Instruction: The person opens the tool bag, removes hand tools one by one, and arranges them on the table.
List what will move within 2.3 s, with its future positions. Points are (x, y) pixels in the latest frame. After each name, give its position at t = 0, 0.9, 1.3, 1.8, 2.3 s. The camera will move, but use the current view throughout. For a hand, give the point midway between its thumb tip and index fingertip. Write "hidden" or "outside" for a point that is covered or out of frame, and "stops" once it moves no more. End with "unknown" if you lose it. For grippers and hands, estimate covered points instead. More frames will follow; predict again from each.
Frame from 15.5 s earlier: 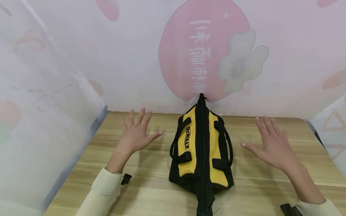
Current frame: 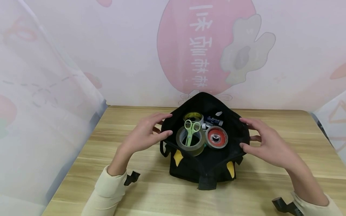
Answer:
right hand: (232, 131) (227, 128) (224, 123) (215, 112) (201, 109)

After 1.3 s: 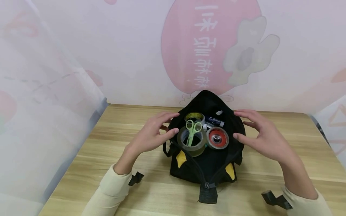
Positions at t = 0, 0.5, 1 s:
right hand: (226, 124) (217, 112) (204, 110)

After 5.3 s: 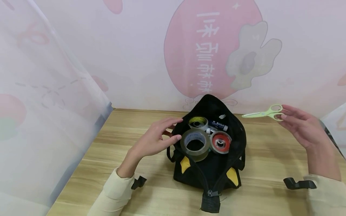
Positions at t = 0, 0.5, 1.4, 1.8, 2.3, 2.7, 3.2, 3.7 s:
light green scissors: (267, 113) (269, 123) (268, 132) (265, 132) stops
right hand: (274, 111) (275, 121) (269, 127) (270, 126) (265, 120) (255, 113) (235, 112) unknown

